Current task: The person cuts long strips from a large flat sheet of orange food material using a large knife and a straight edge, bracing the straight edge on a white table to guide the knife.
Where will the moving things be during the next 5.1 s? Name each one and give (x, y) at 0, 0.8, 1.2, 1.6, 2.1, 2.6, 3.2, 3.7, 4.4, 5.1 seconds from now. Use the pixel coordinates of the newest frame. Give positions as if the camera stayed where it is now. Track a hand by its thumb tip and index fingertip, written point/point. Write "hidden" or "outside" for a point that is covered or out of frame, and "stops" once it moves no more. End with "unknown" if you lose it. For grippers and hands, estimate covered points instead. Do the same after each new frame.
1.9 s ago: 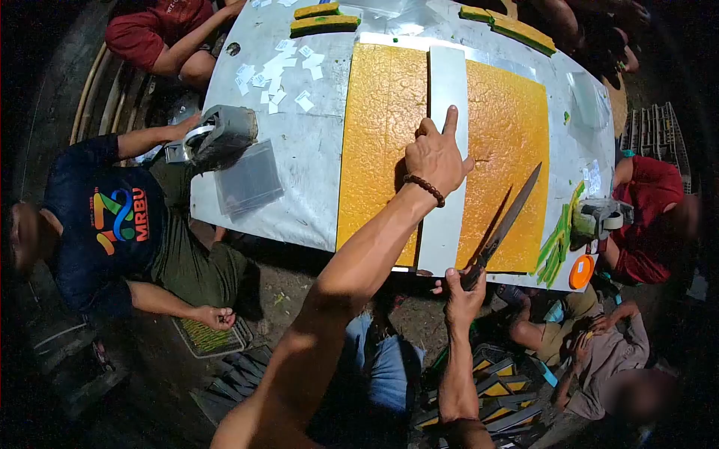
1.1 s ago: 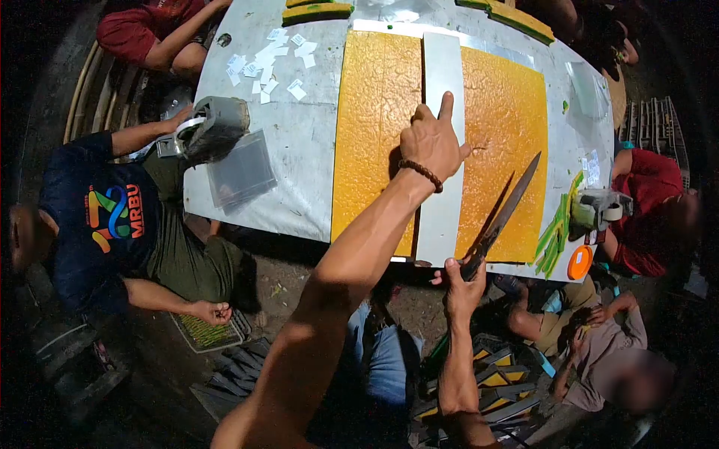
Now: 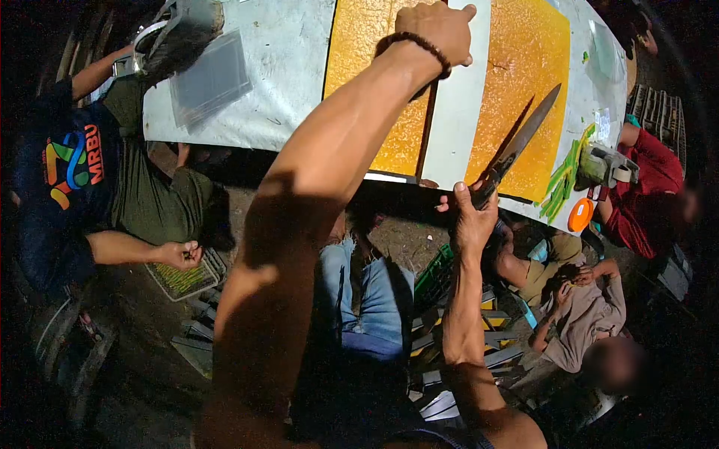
large black-handled knife: (518, 145) (513, 144) (516, 144) (518, 145) (524, 149) (528, 158) (522, 149) (522, 147) stops
left hand: (464, 56)/(470, 9) (374, 159)/(386, 132) (374, 159)/(387, 132) (405, 198)/(418, 172) (480, 111)/(474, 50) (477, 113)/(471, 55) (476, 107)/(462, 48) (475, 107)/(462, 48) (477, 101)/(462, 47) (456, 80)/(462, 51)

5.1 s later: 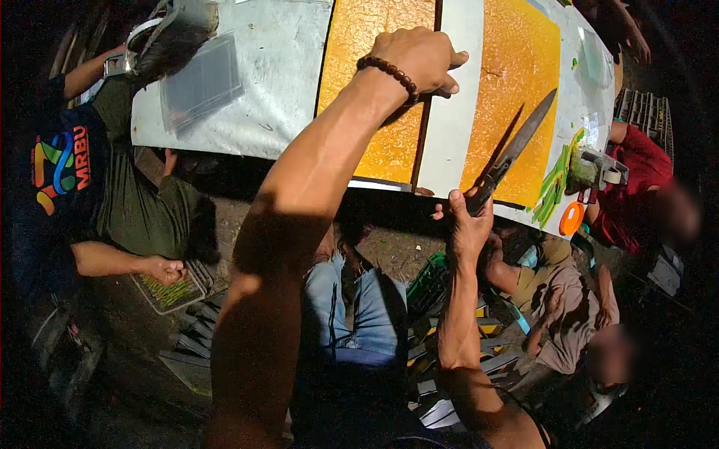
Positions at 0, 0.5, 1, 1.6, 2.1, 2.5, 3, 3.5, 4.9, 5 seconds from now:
large black-handled knife: (513, 149) (508, 141) (495, 102) (499, 99) (500, 103) (484, 114) (486, 96) (486, 100) (503, 25) (505, 28)
long white straight edge: (457, 76) (460, 65) (455, 77) (450, 90) (455, 81) (466, 69) (465, 62) (462, 58) (472, 53) (470, 54)
left hand: (452, 86)/(458, 58) (444, 89)/(457, 60) (425, 119)/(451, 57) (381, 136)/(359, 50) (395, 139)/(399, 64) (477, 101)/(476, 30) (467, 106)/(476, 33) (466, 105)/(468, 33) (462, 119)/(482, 36) (459, 117)/(483, 35)
right hand: (455, 189)/(468, 194) (452, 190)/(474, 191) (439, 157)/(474, 155) (437, 154)/(468, 150) (439, 155)/(473, 154) (443, 159)/(475, 154) (443, 159)/(476, 153) (441, 158)/(472, 150) (498, 43)/(499, 38) (500, 43)/(501, 39)

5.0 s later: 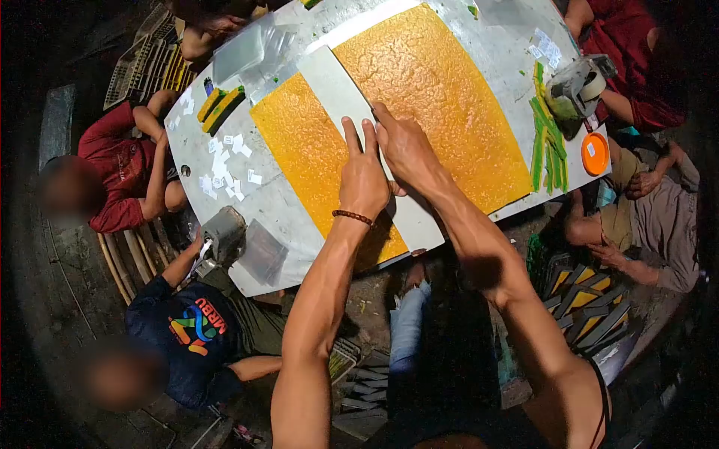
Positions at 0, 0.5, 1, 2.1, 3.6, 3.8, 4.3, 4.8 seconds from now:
large black-handled knife: (368, 100) (371, 103) (381, 122) (421, 187) (454, 265) (467, 286) (459, 175) (493, 162)
long white straight edge: (370, 145) (372, 147) (376, 151) (389, 157) (388, 161) (384, 156) (374, 148) (405, 133)
left hand: (400, 192)/(366, 120) (401, 194)/(370, 123) (393, 186)/(363, 121) (404, 192)/(366, 121) (394, 190)/(365, 124) (394, 186)/(362, 120) (397, 135)/(341, 101) (423, 120)/(374, 86)
right hand: (373, 122)/(377, 108) (378, 130)/(381, 115) (392, 147)/(391, 126) (437, 224)/(435, 200) (465, 300)/(465, 281) (473, 306)/(479, 291) (441, 241)/(451, 233) (463, 223)/(475, 216)

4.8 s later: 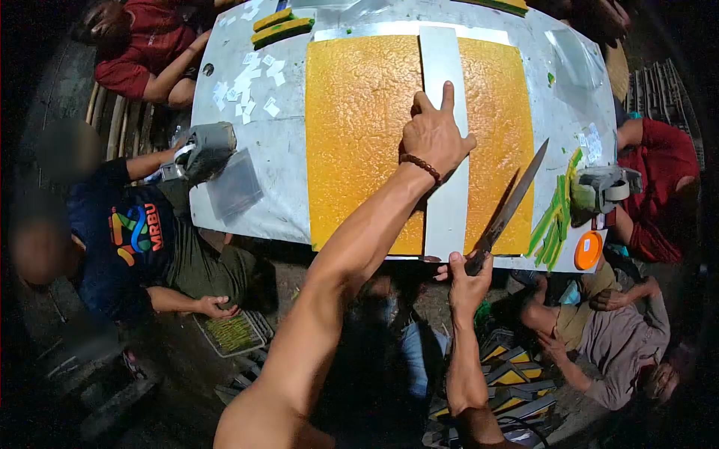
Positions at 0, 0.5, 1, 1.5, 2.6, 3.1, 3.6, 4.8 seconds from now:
long white straight edge: (447, 140) (445, 138) (445, 148) (442, 153) (448, 156) (449, 158) (455, 164) (451, 141)
left hand: (469, 138)/(442, 85) (466, 141)/(439, 90) (467, 140)/(439, 89) (456, 143)/(434, 83) (429, 179)/(423, 130) (399, 233)/(404, 185) (400, 268)/(418, 238) (433, 192)/(427, 156)

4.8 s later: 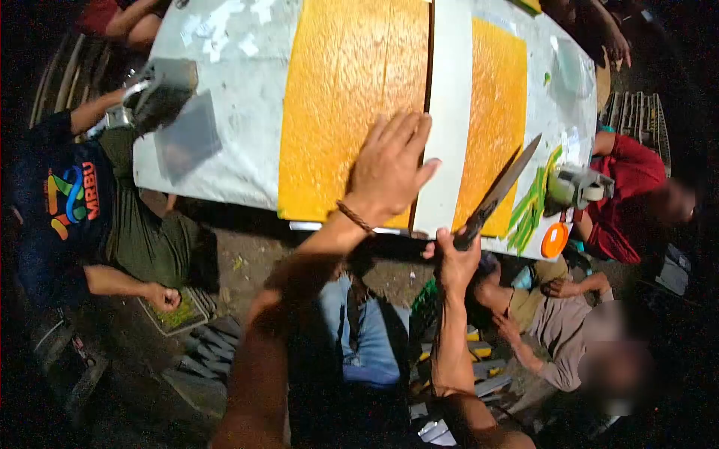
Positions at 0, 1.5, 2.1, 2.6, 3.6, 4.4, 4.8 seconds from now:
large black-handled knife: (499, 193) (490, 64) (488, 64) (483, 73) (486, 173) (459, 236) (452, 244)
long white straight edge: (449, 112) (454, 106) (451, 105) (452, 108) (450, 118) (450, 127) (448, 129)
left hand: (433, 161)/(433, 123) (448, 154)/(461, 79) stops
right hand: (441, 228)/(458, 231) (486, 90)/(492, 75) (482, 90)/(485, 79) (480, 100)/(483, 86) (477, 200)/(491, 178) (447, 266)/(465, 241) (441, 283)/(456, 258)

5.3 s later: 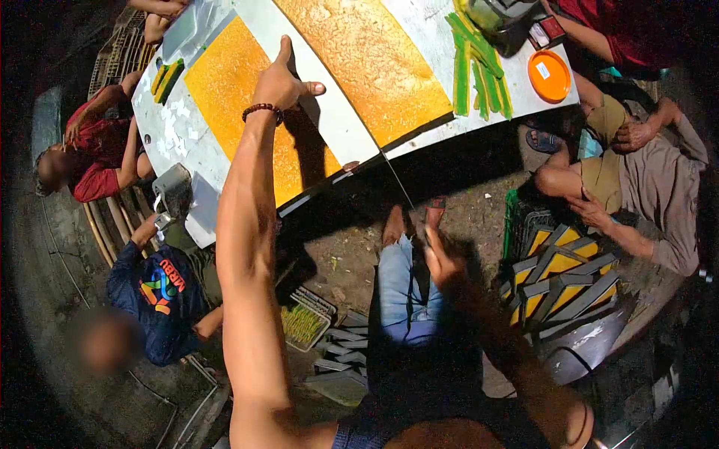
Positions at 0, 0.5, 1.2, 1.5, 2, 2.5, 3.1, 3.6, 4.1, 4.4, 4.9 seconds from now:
large black-handled knife: (415, 211) (384, 83) (435, 56) (436, 53) (431, 54) (427, 57) (432, 55) (438, 55) stops
long white straight edge: (309, 71) (298, 64) (329, 43) (330, 42) (329, 43) (339, 50) (339, 52) (339, 45) (333, 40) stops
left hand: (324, 90)/(285, 37) (314, 49)/(268, 31) (348, 26)/(301, 11) (349, 26)/(302, 11) (348, 26)/(301, 13) (346, 32)/(298, 10) (343, 33)/(295, 8) (350, 45)/(306, 11) stops
right hand: (428, 252)/(431, 234) (370, 152)/(384, 141) (409, 123)/(423, 121) (408, 124)/(422, 120) (408, 123)/(424, 118) (409, 123)/(426, 116) (410, 125)/(426, 116) (411, 124)/(429, 119) stops

